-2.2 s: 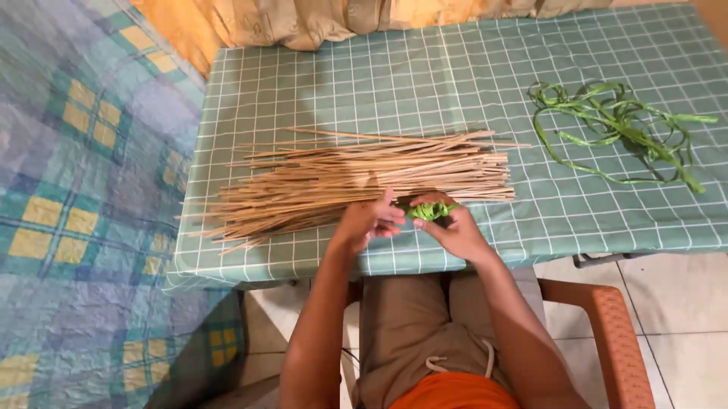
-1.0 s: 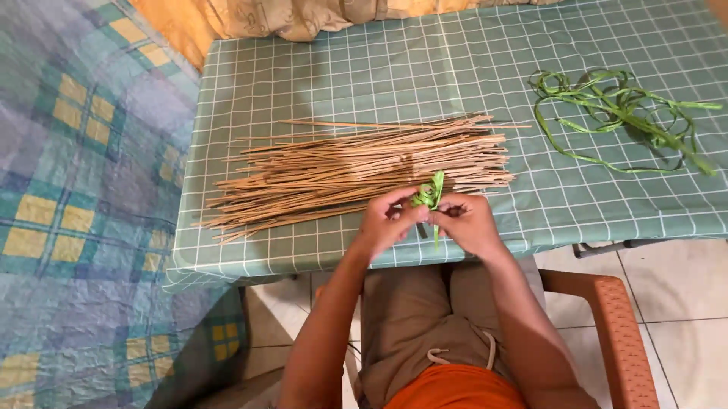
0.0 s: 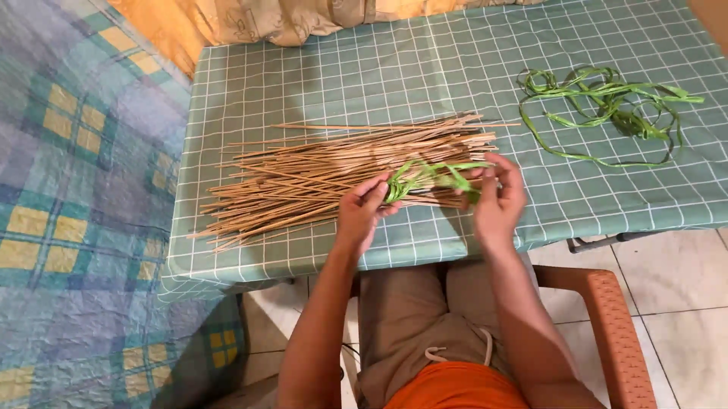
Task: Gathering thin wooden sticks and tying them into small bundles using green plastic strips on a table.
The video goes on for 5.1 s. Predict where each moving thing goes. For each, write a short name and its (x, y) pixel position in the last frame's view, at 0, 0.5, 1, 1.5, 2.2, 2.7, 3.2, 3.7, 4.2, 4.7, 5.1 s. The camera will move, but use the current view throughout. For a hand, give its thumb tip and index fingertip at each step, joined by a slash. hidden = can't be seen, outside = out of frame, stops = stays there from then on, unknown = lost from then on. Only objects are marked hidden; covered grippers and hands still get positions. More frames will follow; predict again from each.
green plastic strip: (427, 178) (416, 190) (509, 152) (607, 100) (609, 108) hidden hidden hidden hidden hidden hidden
large pile of thin wooden sticks: (347, 174) (347, 174) (347, 174) (347, 174) (361, 172) (351, 170) (352, 163) (365, 153) stops
left hand: (384, 184)/(386, 175) (412, 206)/(405, 199) (389, 193)/(387, 191) (365, 188)/(374, 192) (359, 183)/(362, 193) (330, 188)/(343, 217) (321, 171)/(332, 191) (359, 161)/(374, 194) (386, 172)/(397, 196) (359, 168)/(382, 179) (356, 166)/(378, 179)
right hand: (493, 171)/(489, 156) (415, 200)/(417, 184) (515, 154)/(549, 136) (631, 95)/(627, 88) (425, 208)/(412, 181) (419, 194)/(416, 156) (411, 185)/(406, 142) (439, 150)/(436, 139) (462, 142)/(451, 137) (457, 171)/(472, 150) (482, 179)/(539, 147)

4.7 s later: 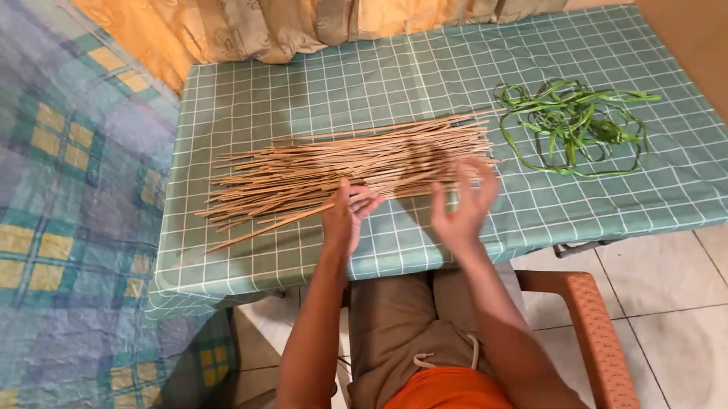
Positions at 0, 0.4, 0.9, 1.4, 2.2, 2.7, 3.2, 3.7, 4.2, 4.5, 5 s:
small bunch of thin wooden sticks: (332, 206) (328, 205) (321, 207) (312, 212) (310, 211) (320, 212) stops
left hand: (345, 180)/(368, 190) (341, 179)/(364, 190) (326, 181)/(350, 196) (324, 185)/(349, 196) (334, 182)/(360, 196) (337, 184)/(358, 199) (339, 183)/(358, 199) (330, 185)/(351, 198) (341, 185)/(363, 203) (351, 187)/(373, 192) (335, 188)/(360, 197)
right hand: (438, 181)/(450, 160) (463, 188)/(514, 156) (452, 182)/(457, 150) (427, 163)/(424, 164) (427, 182)/(435, 161) (435, 188)/(436, 173) (445, 189)/(454, 159) (455, 189)/(451, 186) (489, 178)/(483, 175) (457, 192)/(449, 190) (473, 184)/(464, 171)

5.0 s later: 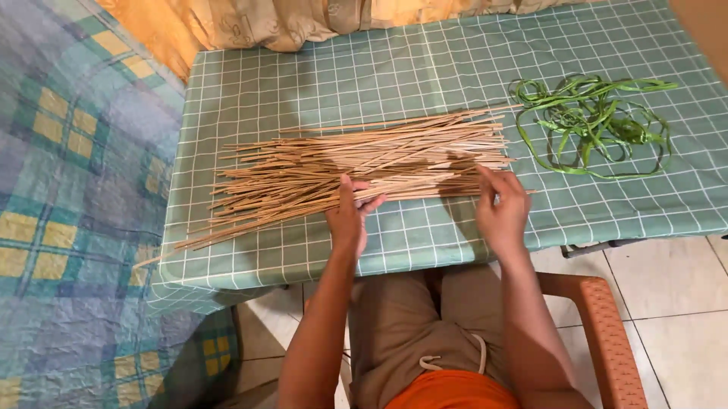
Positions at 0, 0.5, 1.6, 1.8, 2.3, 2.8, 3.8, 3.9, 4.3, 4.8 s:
small bunch of thin wooden sticks: (328, 204) (328, 204) (328, 206) (332, 207) (337, 202) (341, 204) (338, 210) stops
single thin wooden stick: hidden hidden (444, 172) (426, 193) (394, 216) stops
left hand: (344, 183)/(369, 193) (345, 183)/(363, 192) (365, 181)/(379, 171) (368, 183)/(381, 179) (353, 186)/(354, 185) (364, 182)/(366, 187) (370, 188)/(381, 196) (368, 189)/(379, 196) (368, 187)/(378, 191) (377, 189)/(389, 195)
right hand: (486, 183)/(478, 169) (464, 195)/(455, 171) (490, 182)/(481, 180) (465, 199)/(453, 196) (490, 176)/(516, 151) (465, 189)/(495, 156) (453, 192)/(455, 185) (455, 187)/(461, 174) (447, 193)/(452, 187) (440, 197)/(445, 196)

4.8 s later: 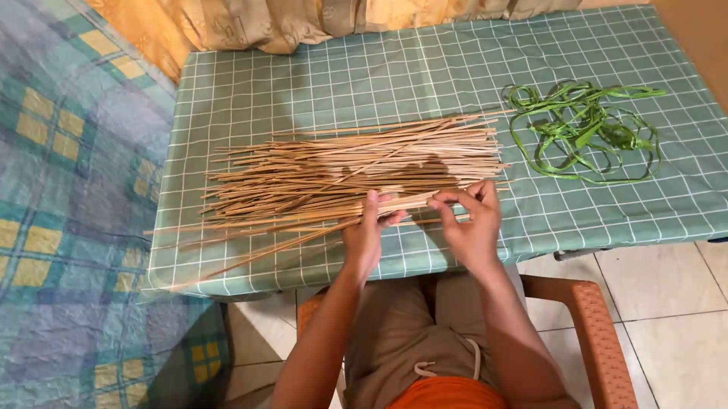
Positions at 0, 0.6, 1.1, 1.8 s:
left hand: (372, 191)/(384, 197) (358, 188)/(382, 197) (366, 188)/(387, 198) (346, 182)/(373, 193)
right hand: (435, 200)/(440, 199) (457, 190)/(458, 193) (462, 185)/(463, 185) (455, 213)/(450, 202)

